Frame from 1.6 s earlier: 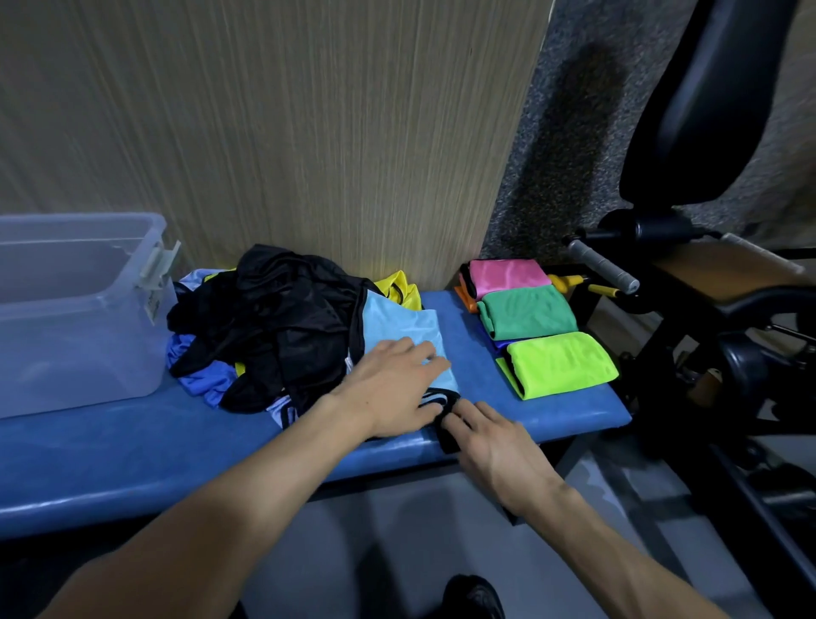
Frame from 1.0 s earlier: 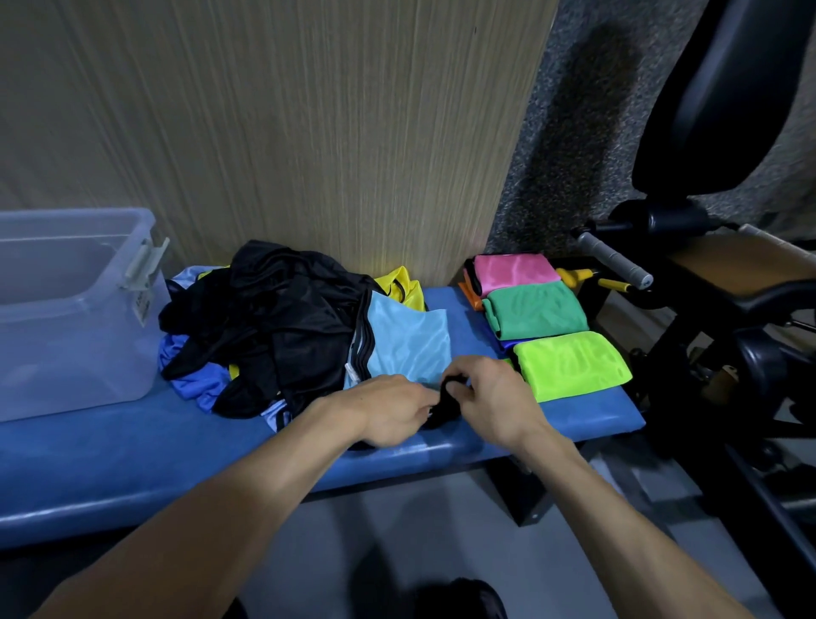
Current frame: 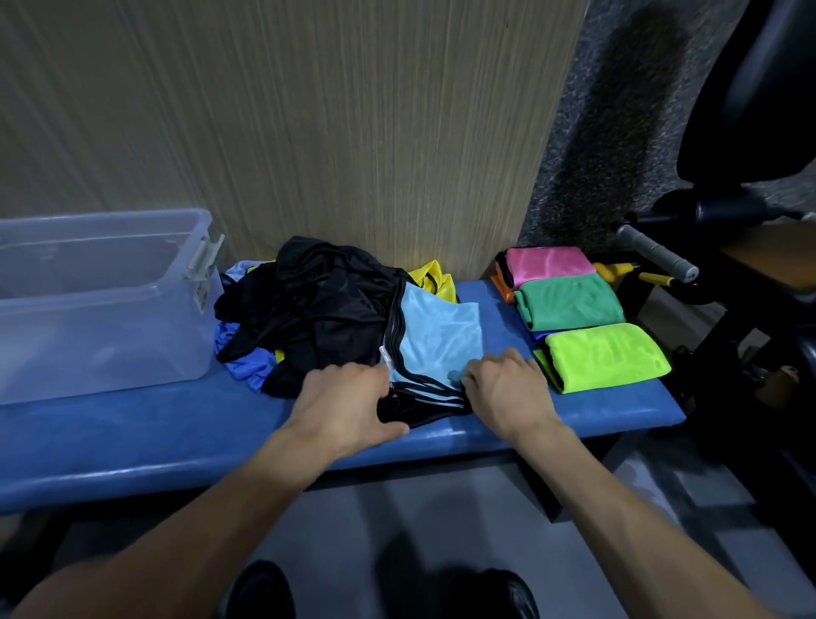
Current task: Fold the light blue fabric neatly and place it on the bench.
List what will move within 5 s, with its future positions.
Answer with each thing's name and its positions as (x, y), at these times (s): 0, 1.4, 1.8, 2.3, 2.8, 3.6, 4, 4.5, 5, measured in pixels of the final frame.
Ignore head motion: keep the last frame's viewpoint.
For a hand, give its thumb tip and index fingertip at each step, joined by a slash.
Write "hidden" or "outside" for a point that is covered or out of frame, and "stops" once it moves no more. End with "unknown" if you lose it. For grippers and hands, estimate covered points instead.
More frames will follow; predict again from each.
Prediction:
light blue bib with black trim: (436, 355) (432, 352) (430, 349) (431, 342) (434, 341) (477, 386) (466, 381) (455, 380) (451, 383)
left hand: (412, 421)/(386, 388) (398, 357)/(397, 359) (386, 392)/(408, 364) (399, 361)/(403, 363) (402, 380)/(405, 366) (435, 371)/(418, 398) (424, 349)/(399, 382) (421, 349)/(407, 377) (414, 352)/(399, 374)
right hand: (472, 369)/(476, 376) (465, 412)/(439, 371) (471, 397)/(451, 370) (469, 399)/(458, 359) (471, 379)/(463, 361) (510, 390)/(501, 386) (501, 358)/(503, 363) (499, 355)/(507, 350) (488, 355)/(507, 360)

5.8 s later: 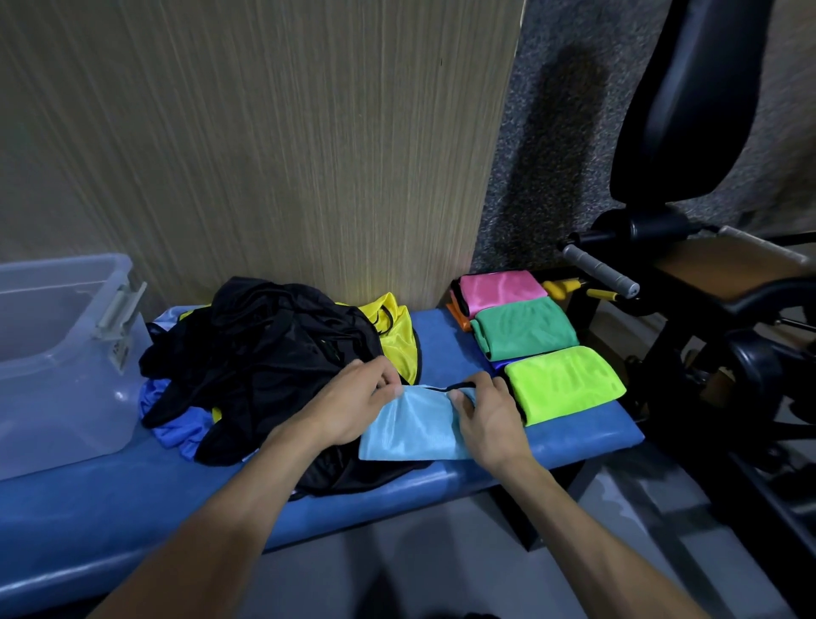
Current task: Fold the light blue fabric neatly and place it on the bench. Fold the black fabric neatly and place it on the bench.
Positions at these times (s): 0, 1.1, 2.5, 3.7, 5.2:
light blue bib with black trim: (418, 424) (423, 420) (577, 373) (563, 387) (563, 387)
black fabric bib: (268, 368) (268, 368) (268, 368) (268, 368) (342, 382)
left hand: (399, 384)/(394, 392) (376, 391)/(389, 388) (534, 342)/(525, 370) (495, 386)/(495, 348) (281, 440)/(294, 412)
right hand: (454, 389)/(466, 390) (463, 377)/(474, 393) (593, 333)/(592, 337) (559, 356)/(575, 336) (428, 295)/(419, 290)

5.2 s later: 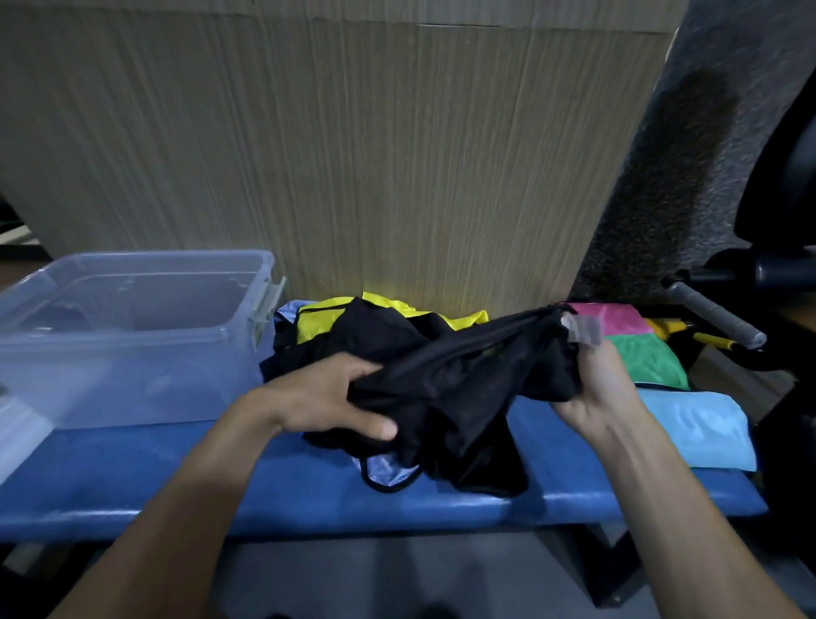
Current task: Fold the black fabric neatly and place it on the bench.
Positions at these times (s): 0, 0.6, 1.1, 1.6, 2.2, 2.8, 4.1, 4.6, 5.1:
black fabric bib: (446, 389) (404, 403) (451, 400) (447, 385) (420, 423) (393, 480) (373, 497) (446, 493) (455, 498)
left hand: (398, 432)/(411, 409) (408, 351)/(417, 331) (378, 470)/(380, 423) (359, 348)/(370, 351) (322, 191)/(346, 251) (375, 35)/(380, 89) (439, 111)/(416, 181) (391, 202)/(401, 241) (390, 299)/(339, 339)
right hand: (546, 318)/(540, 312) (429, 377)/(419, 364) (500, 368)/(521, 335) (438, 482)/(415, 430) (497, 302)/(490, 317) (519, 7)/(523, 24) (391, 134)/(409, 168) (424, 157)/(497, 171) (522, 119)/(603, 134)

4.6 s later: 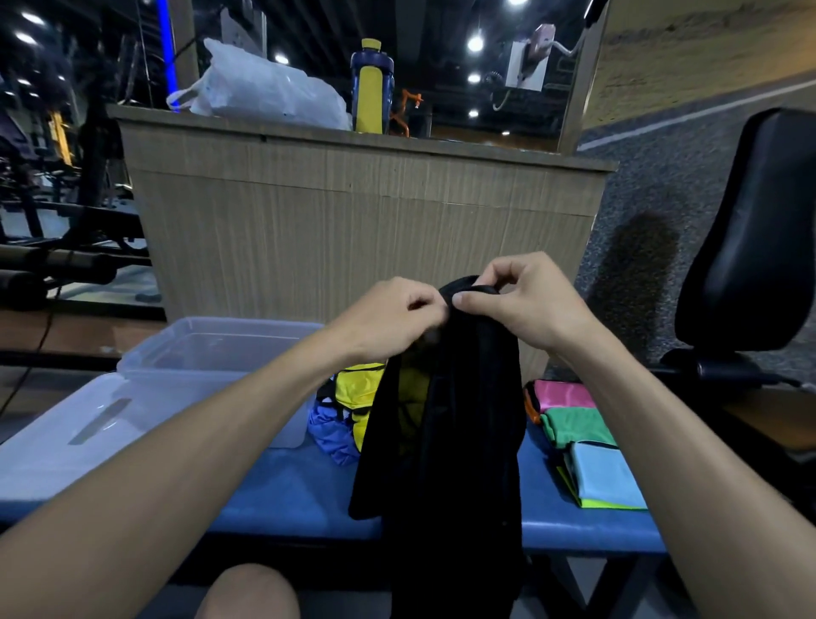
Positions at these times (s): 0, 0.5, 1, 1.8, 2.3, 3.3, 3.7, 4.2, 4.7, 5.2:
black fabric bib: (453, 466) (458, 469) (439, 466) (353, 459) (393, 462) (421, 481) (400, 467) (396, 469) (408, 449) (428, 490)
left hand: (439, 314)/(441, 330) (432, 356)/(408, 373) (342, 390)/(329, 399) (313, 266)/(329, 268) (304, 301)/(319, 298) (289, 338)/(291, 340) (286, 309)/(273, 304) (285, 319)/(304, 326) (281, 285)/(300, 268) (399, 358)/(404, 344)
right hand: (453, 299)/(481, 307) (488, 295)/(517, 300) (535, 298)/(549, 303) (501, 344)/(506, 353) (526, 332)/(524, 320) (532, 343)/(556, 339) (556, 352)/(554, 347) (540, 364)/(541, 372) (558, 334)/(539, 346) (442, 354)/(446, 362)

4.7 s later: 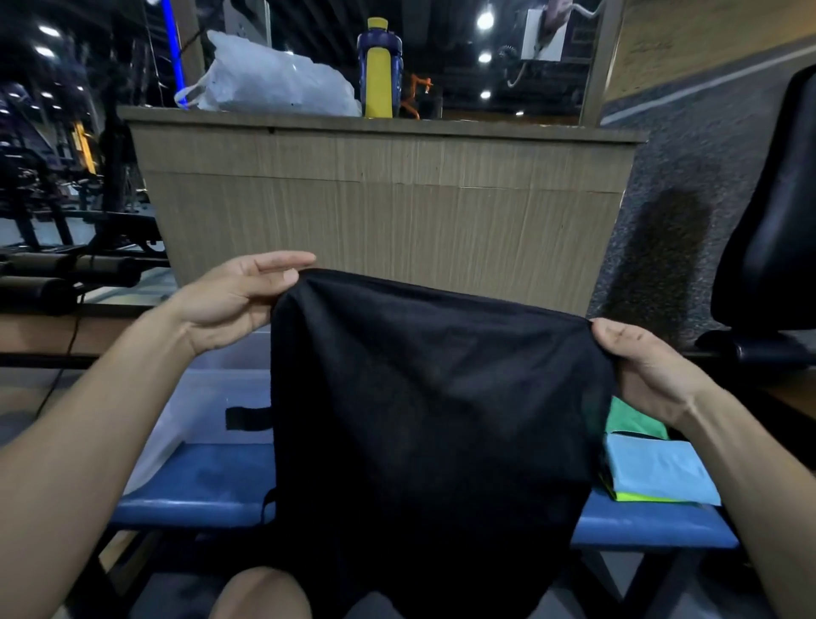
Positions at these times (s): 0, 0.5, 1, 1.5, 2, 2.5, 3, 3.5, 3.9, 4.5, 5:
black fabric bib: (433, 447) (456, 488) (459, 492) (454, 455) (476, 450) (438, 460) (461, 436) (454, 421) (454, 435) (385, 442) (575, 431)
left hand: (295, 280)/(314, 262) (419, 351)/(425, 337) (447, 342)/(440, 331) (407, 331)/(413, 323) (451, 406)/(440, 396) (423, 310)/(413, 309) (429, 293)/(402, 306) (429, 271)/(420, 269) (410, 265)/(382, 280) (417, 217)/(426, 205) (505, 274)/(529, 281)
right hand: (590, 321)/(569, 334) (465, 346)/(469, 354) (442, 327)/(453, 344) (490, 311)/(484, 312) (491, 301)/(485, 302) (527, 345)/(520, 343) (525, 305)/(513, 308) (546, 312)/(533, 311) (546, 316)/(521, 305) (516, 318)/(502, 316) (577, 256)/(577, 262)

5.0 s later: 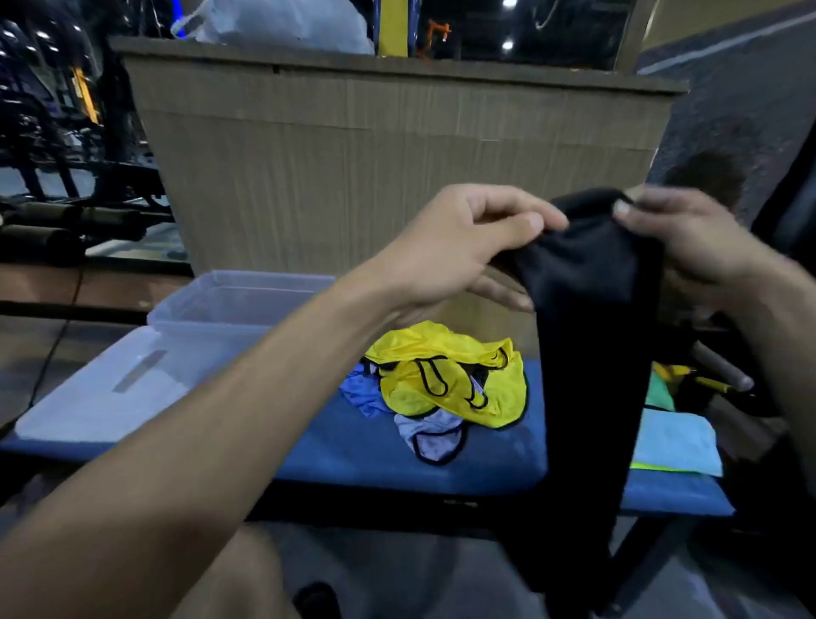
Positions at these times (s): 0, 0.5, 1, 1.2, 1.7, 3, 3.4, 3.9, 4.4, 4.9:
black fabric bib: (589, 396) (480, 390) (449, 400) (455, 395) (394, 439) (412, 435) (404, 425) (395, 424) (407, 414) (392, 421)
left hand: (527, 227)/(553, 235) (304, 391)/(318, 394) (325, 360)/(302, 349) (331, 353)/(315, 358) (266, 404)/(259, 425) (485, 380)/(484, 380) (522, 355)/(523, 370) (518, 348)/(525, 365) (518, 334)/(523, 344) (507, 331)/(511, 345)
right hand: (606, 212)/(605, 219) (344, 315)/(343, 315) (345, 319)/(341, 319) (345, 320)/(340, 318) (399, 351)/(399, 338) (538, 358)/(531, 360) (529, 368)/(535, 366) (547, 355)/(530, 361) (591, 380)/(589, 378) (581, 416)/(586, 403)

